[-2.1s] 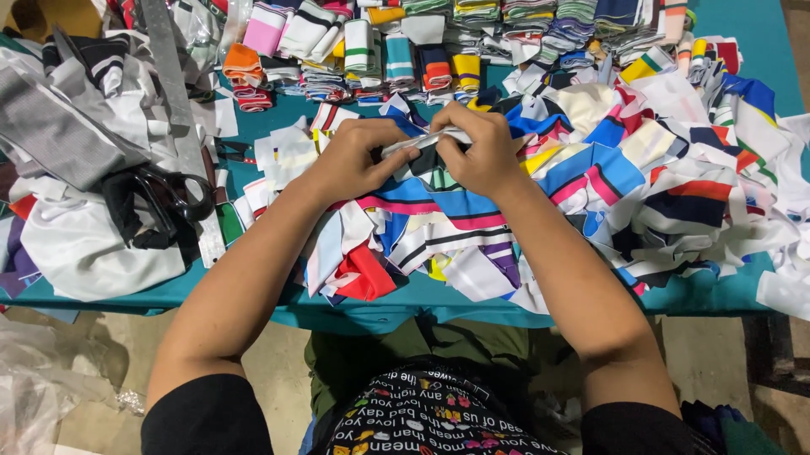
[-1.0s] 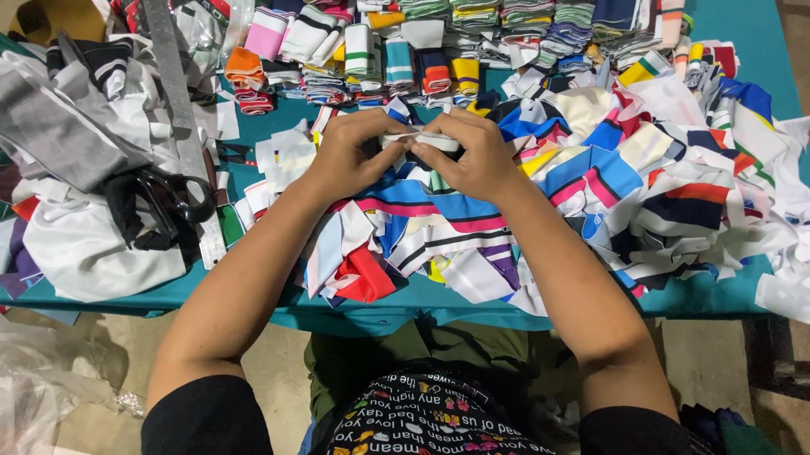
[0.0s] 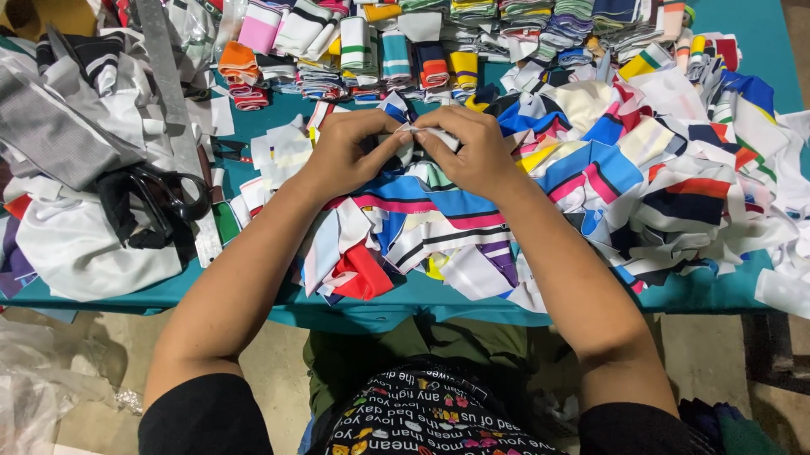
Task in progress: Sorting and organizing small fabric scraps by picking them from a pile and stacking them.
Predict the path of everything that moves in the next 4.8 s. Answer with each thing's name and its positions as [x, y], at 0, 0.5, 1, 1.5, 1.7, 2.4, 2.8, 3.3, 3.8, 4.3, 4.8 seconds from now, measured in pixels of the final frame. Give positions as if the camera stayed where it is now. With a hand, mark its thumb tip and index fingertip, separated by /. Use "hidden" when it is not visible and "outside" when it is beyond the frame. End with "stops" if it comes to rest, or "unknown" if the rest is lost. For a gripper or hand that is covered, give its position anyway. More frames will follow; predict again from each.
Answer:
dark green and white fabric strip: [415, 135] [418, 137] [423, 125] [418, 130] [418, 142] [419, 134] [420, 135] [424, 144] [408, 125] [400, 128] [397, 115]
left hand: [407, 129]/[409, 139] [403, 126]/[408, 132] [403, 135]/[409, 126] [406, 136]/[409, 104] [407, 146]/[414, 118] [405, 138]/[408, 117] [414, 134]/[416, 123] [404, 134]/[412, 125] [371, 98]/[378, 95] [363, 94]/[372, 92] [349, 84]/[360, 79]
right hand: [418, 127]/[408, 129] [428, 123]/[416, 125] [445, 105]/[445, 98] [430, 124]/[430, 121] [418, 138]/[414, 138] [424, 125]/[415, 124] [415, 131]/[411, 129] [421, 126]/[415, 125] [416, 140]/[419, 121] [405, 165]/[419, 152] [409, 140]/[421, 138]

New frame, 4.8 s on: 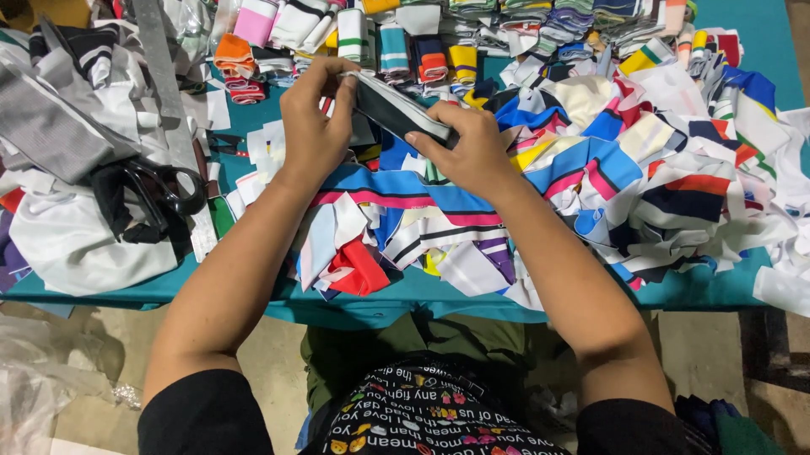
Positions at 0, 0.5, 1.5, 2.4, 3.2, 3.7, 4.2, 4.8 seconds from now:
dark green and white fabric strip: [396, 110] [386, 109] [408, 108] [406, 100] [427, 118] [422, 123] [421, 123] [434, 113]
left hand: [348, 77]/[358, 73] [342, 71]/[348, 66] [355, 75]/[345, 64] [348, 70]/[355, 67] [376, 109]/[391, 82] [379, 127]/[402, 109] [394, 131]/[403, 116] [388, 135]/[399, 105]
right hand: [408, 135]/[420, 133] [412, 137]/[411, 122] [444, 109]/[443, 109] [449, 103]/[447, 100] [465, 115]/[464, 99] [458, 132]/[441, 103] [463, 111]/[455, 106] [469, 94]/[460, 87]

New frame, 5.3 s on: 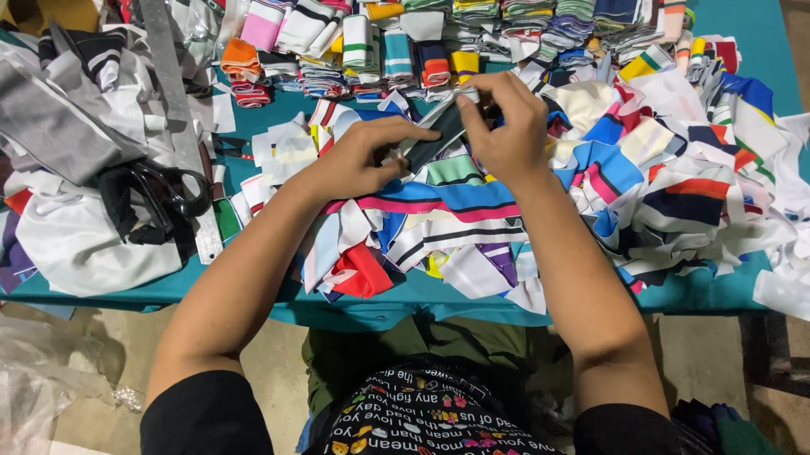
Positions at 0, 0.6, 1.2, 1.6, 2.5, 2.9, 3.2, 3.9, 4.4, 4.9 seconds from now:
dark green and white fabric strip: [434, 130] [409, 129] [411, 132] [414, 141] [419, 130] [418, 134] [422, 130] [428, 130] [425, 128] [423, 116]
left hand: [401, 164]/[437, 137] [400, 125]/[419, 134] [399, 143]/[421, 133] [405, 153]/[424, 126] [413, 135]/[423, 90] [421, 140]/[415, 154] [418, 134]/[413, 133] [419, 139]/[425, 131] [424, 143]/[430, 102] [415, 132]/[417, 135]
right hand: [461, 96]/[467, 88] [397, 154]/[398, 148] [423, 127]/[418, 118] [425, 125]/[423, 115] [425, 119]/[423, 116] [426, 119]/[423, 115] [423, 127]/[424, 112] [423, 125]/[427, 118] [423, 131]/[413, 125] [417, 128]/[416, 113]

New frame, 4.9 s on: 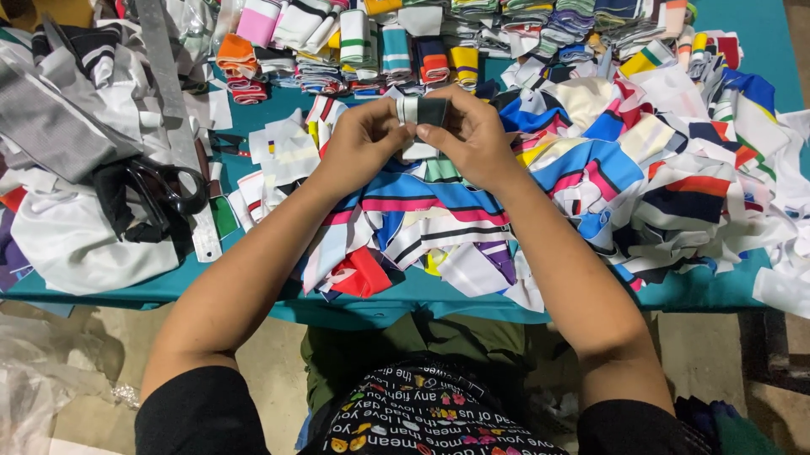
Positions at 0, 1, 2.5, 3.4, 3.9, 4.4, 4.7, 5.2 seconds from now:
dark green and white fabric strip: [423, 111] [421, 133] [629, 27] [469, 59] stops
blue fabric strip with black and pink stripes: [433, 198] [433, 198] [433, 198] [433, 198] [433, 198] [433, 198] [488, 199] [459, 198]
left hand: [414, 127]/[417, 130] [411, 128]/[417, 114] [504, 151]/[496, 125] [498, 155]/[495, 130] [498, 148]/[499, 128] [495, 140]/[493, 137] [493, 136]/[489, 133] [390, 145]/[384, 138]
right hand: [416, 124]/[415, 108] [437, 106]/[415, 102] [636, 45]/[639, 29] [468, 55]/[475, 57] [486, 48]/[474, 47] [538, 100]/[533, 85] [506, 140]/[507, 106] [541, 123]/[531, 129]

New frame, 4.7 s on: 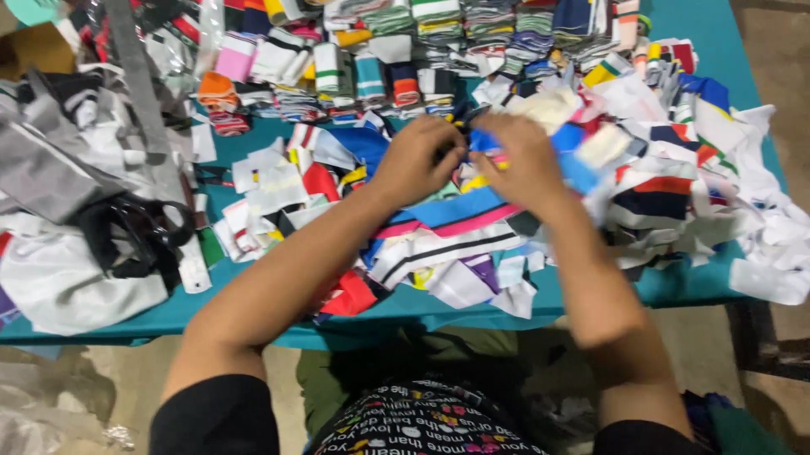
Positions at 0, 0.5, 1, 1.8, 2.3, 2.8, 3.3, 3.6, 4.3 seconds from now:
white fabric strip with yellow and purple stripes: hidden hidden hidden hidden hidden hidden [377, 164] [389, 159] [401, 142]
black fabric strip with yellow stripe: hidden hidden hidden [262, 218] [302, 201] [290, 208] [288, 217] [286, 227] [286, 227]
blue fabric strip with black and pink stripes: [462, 212] [434, 214] [452, 239] stops
left hand: [464, 152]/[460, 149] [366, 167]/[360, 161] [289, 218]/[277, 217] [268, 223]/[259, 243] [299, 197]/[285, 166] [261, 154]/[266, 152] [360, 146]/[377, 157] [454, 200]/[469, 171] [427, 178]/[464, 180]
right hand: [477, 155]/[474, 123] [509, 136]/[500, 143] [372, 150]/[369, 139] [400, 177]/[390, 187] [403, 172]/[391, 162] [403, 173]/[392, 167] [388, 163]/[392, 151] [420, 150]/[415, 147] [451, 127]/[437, 98]

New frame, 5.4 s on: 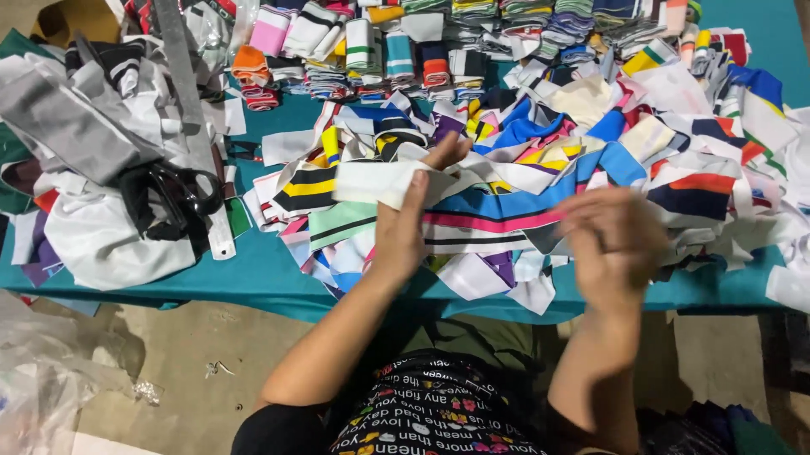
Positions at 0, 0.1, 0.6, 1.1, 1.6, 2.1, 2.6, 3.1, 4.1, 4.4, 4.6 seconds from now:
white fabric strip with yellow and purple stripes: [405, 186] [410, 191] [453, 183] [468, 201] [411, 197] [403, 176] [386, 169] [392, 169] [478, 200] [470, 206] [459, 206]
left hand: [421, 172]/[450, 134] [419, 176]/[454, 125] [356, 174]/[358, 123] [298, 146]/[292, 113] [416, 187]/[457, 140] [369, 125]/[416, 97] [308, 88]/[356, 73] [247, 105]/[263, 88] [479, 202]/[482, 182] [437, 221]/[481, 193] [445, 201]/[466, 193]
right hand: [579, 207]/[569, 216] [511, 242]/[489, 257] [520, 170]/[541, 154] [639, 139]/[642, 121] [420, 212]/[437, 179] [421, 203]/[422, 198] [450, 223]/[432, 209] [535, 230]/[514, 207] [488, 167]/[466, 144] [501, 185]/[475, 150] [494, 195]/[469, 152]

